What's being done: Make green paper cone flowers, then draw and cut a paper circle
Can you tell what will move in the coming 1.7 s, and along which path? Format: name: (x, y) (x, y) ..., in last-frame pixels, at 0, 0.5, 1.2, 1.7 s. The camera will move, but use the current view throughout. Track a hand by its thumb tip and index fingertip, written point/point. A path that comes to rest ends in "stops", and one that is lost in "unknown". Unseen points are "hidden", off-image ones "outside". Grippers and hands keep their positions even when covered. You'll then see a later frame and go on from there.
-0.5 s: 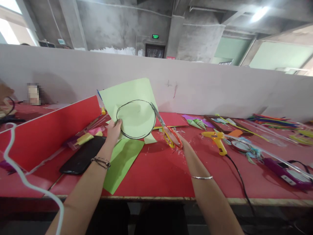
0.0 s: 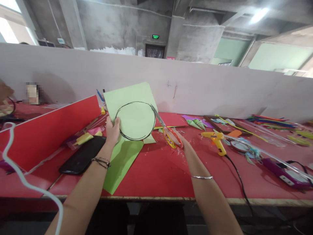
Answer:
light green paper with drawn circle: (134, 116) (138, 111) (154, 114) (130, 99)
left hand: (119, 118)/(115, 113) (113, 117)/(119, 117) (148, 119)/(153, 120) (137, 116)/(139, 117)

